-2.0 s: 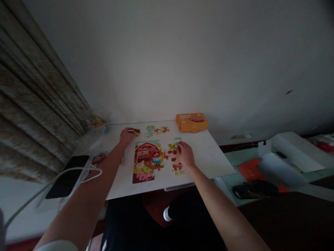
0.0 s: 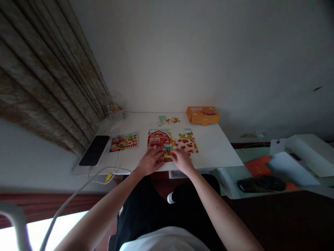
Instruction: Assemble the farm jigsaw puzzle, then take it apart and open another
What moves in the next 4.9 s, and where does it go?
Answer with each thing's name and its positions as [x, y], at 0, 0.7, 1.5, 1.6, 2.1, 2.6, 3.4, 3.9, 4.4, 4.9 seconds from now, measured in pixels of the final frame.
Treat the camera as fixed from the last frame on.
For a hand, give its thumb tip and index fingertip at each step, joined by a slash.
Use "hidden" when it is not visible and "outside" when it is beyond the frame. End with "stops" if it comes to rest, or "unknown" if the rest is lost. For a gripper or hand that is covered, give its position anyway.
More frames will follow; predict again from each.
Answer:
pale blue and green foliage puzzle piece: [160, 123] [160, 123] [160, 123] [160, 123] [161, 122] [147, 113] [144, 119] [165, 131] [174, 140] [187, 140]
left hand: [164, 162]/[167, 152] [164, 162]/[167, 155] [164, 149]/[166, 143] [161, 135]/[162, 129] [162, 125]/[160, 119] [145, 109]/[146, 110] [142, 119]/[141, 115] [163, 128]/[158, 127] [171, 136]/[170, 138] [172, 144]/[172, 140]
right hand: [171, 155]/[169, 154] [169, 160]/[166, 158] [188, 141]/[188, 137] [188, 141]/[188, 137] [188, 140]/[189, 137] [189, 140]/[189, 137] [190, 139]/[191, 138] [181, 138]/[182, 134] [176, 139]/[177, 136] [188, 140]/[191, 137]

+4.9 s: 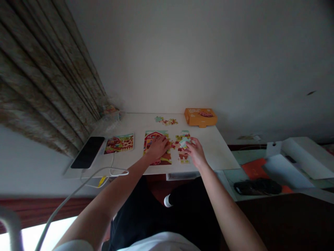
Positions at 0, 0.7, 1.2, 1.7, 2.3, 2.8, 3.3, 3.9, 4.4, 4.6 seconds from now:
pale blue and green foliage puzzle piece: [184, 143] [172, 133] stops
light blue sky puzzle piece: [159, 119] [159, 119] [159, 119] [159, 119] [159, 119] [159, 119] [159, 119] [181, 138] [185, 139] [187, 140]
left hand: [169, 146]/[169, 142] [168, 143]/[169, 140] [168, 144]/[168, 140] [168, 144]/[168, 140] [168, 143]/[168, 140] [163, 130]/[163, 127] [159, 121]/[157, 116] [177, 141]/[177, 135] [183, 144]/[183, 139] [184, 144]/[185, 138]
right hand: [185, 143]/[188, 139] [172, 132]/[171, 129] [172, 132]/[171, 131] [170, 137]/[167, 134] [186, 140]/[184, 137] [186, 142]/[185, 138] [186, 142]/[185, 138] [187, 139]/[187, 139] [187, 142]/[187, 144] [190, 140]/[189, 143]

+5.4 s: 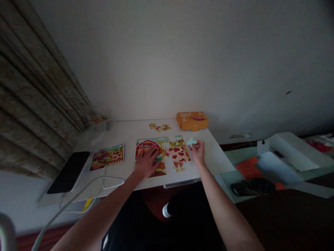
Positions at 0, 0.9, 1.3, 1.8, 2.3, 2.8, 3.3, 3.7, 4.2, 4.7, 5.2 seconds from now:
light blue sky puzzle piece: [192, 142] [177, 139] [172, 138] stops
yellow-green and cream puzzle piece: [154, 126] [154, 126] [154, 126] [154, 126] [154, 126] [153, 126] [153, 125] [152, 127] [163, 145] [166, 156] [166, 160]
left hand: [159, 161]/[160, 152] [158, 161]/[159, 153] [158, 161]/[160, 153] [158, 161]/[160, 152] [156, 142]/[157, 138] [155, 129]/[155, 125] [153, 127]/[151, 123] [151, 129]/[149, 125] [159, 148]/[156, 146] [163, 159]/[161, 157] [164, 162]/[164, 160]

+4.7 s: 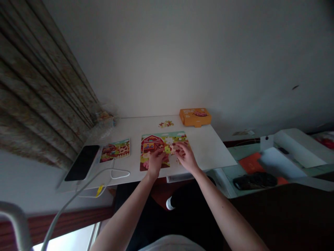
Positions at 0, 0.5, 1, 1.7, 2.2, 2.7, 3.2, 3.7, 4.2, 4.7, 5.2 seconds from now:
fence corner puzzle piece: [163, 125] [163, 125] [163, 125] [163, 125] [163, 125] [163, 125] [163, 124] [161, 125] [165, 138] [187, 156] [189, 158]
left hand: [166, 152]/[165, 150] [168, 155]/[167, 154] [167, 162]/[168, 157] [165, 162]/[168, 155] [165, 162]/[168, 155] [163, 136]/[164, 131] [161, 127]/[160, 123] [161, 127]/[159, 123] [161, 140]/[161, 134] [183, 164]/[184, 160] [185, 166]/[187, 159]
right hand: [176, 151]/[175, 144] [174, 159]/[169, 155] [174, 157]/[168, 155] [168, 163]/[167, 155] [169, 161]/[168, 155] [179, 154]/[178, 148] [179, 152]/[179, 147] [180, 151]/[180, 148] [185, 148]/[184, 145] [189, 156]/[189, 152] [192, 157]/[190, 154]

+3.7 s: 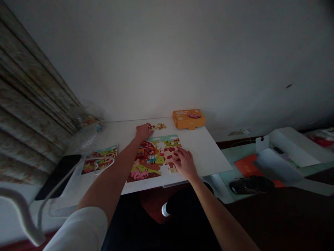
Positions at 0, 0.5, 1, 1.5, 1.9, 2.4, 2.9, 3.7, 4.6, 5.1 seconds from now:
fence corner puzzle piece: [153, 128] [155, 143] [178, 165] [182, 165] hidden hidden hidden hidden [182, 167] [182, 167]
yellow and brown fence puzzle piece: [161, 126] [161, 126] [161, 126] [161, 126] [161, 126] [161, 126] [161, 126] [162, 126] [186, 150] [183, 154]
left hand: [152, 131]/[150, 126] [152, 145]/[152, 139] [175, 172]/[176, 169] [177, 175]/[180, 166] [178, 174]/[181, 166] [178, 174]/[181, 167] [163, 141]/[164, 138] [163, 131]/[160, 128] [160, 171]/[160, 159] [158, 174]/[157, 163]
right hand: [172, 158]/[173, 153] [177, 154]/[176, 151] [181, 164]/[181, 158] [185, 163]/[184, 160] [181, 170]/[178, 163] [181, 171]/[177, 165] [176, 157]/[173, 152] [176, 157]/[174, 150] [185, 151]/[188, 154] [180, 155]/[181, 153]

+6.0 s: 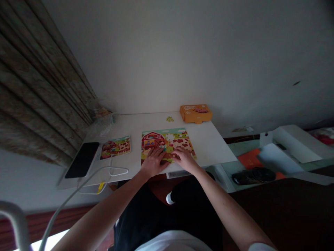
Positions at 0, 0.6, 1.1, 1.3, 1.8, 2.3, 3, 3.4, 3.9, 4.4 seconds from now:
yellow-green puzzle piece: [170, 119] [170, 119] [170, 119] [170, 119] [170, 119] [168, 119] [171, 123] [171, 123] [175, 133] [173, 137]
left hand: [168, 162]/[167, 153] [168, 162]/[167, 153] [168, 163]/[169, 156] [169, 164]/[172, 158] [170, 168]/[173, 160] [170, 167]/[173, 161] [169, 167]/[173, 160] [169, 166]/[173, 160] [169, 166]/[173, 160] [168, 145]/[172, 139]
right hand: [173, 157]/[170, 154] [170, 167]/[167, 159] [170, 166]/[167, 160] [171, 164]/[168, 160] [172, 127]/[173, 125] [167, 122]/[170, 116] [170, 126]/[171, 117] [171, 123]/[171, 120] [177, 134]/[177, 132] [175, 136]/[175, 135]

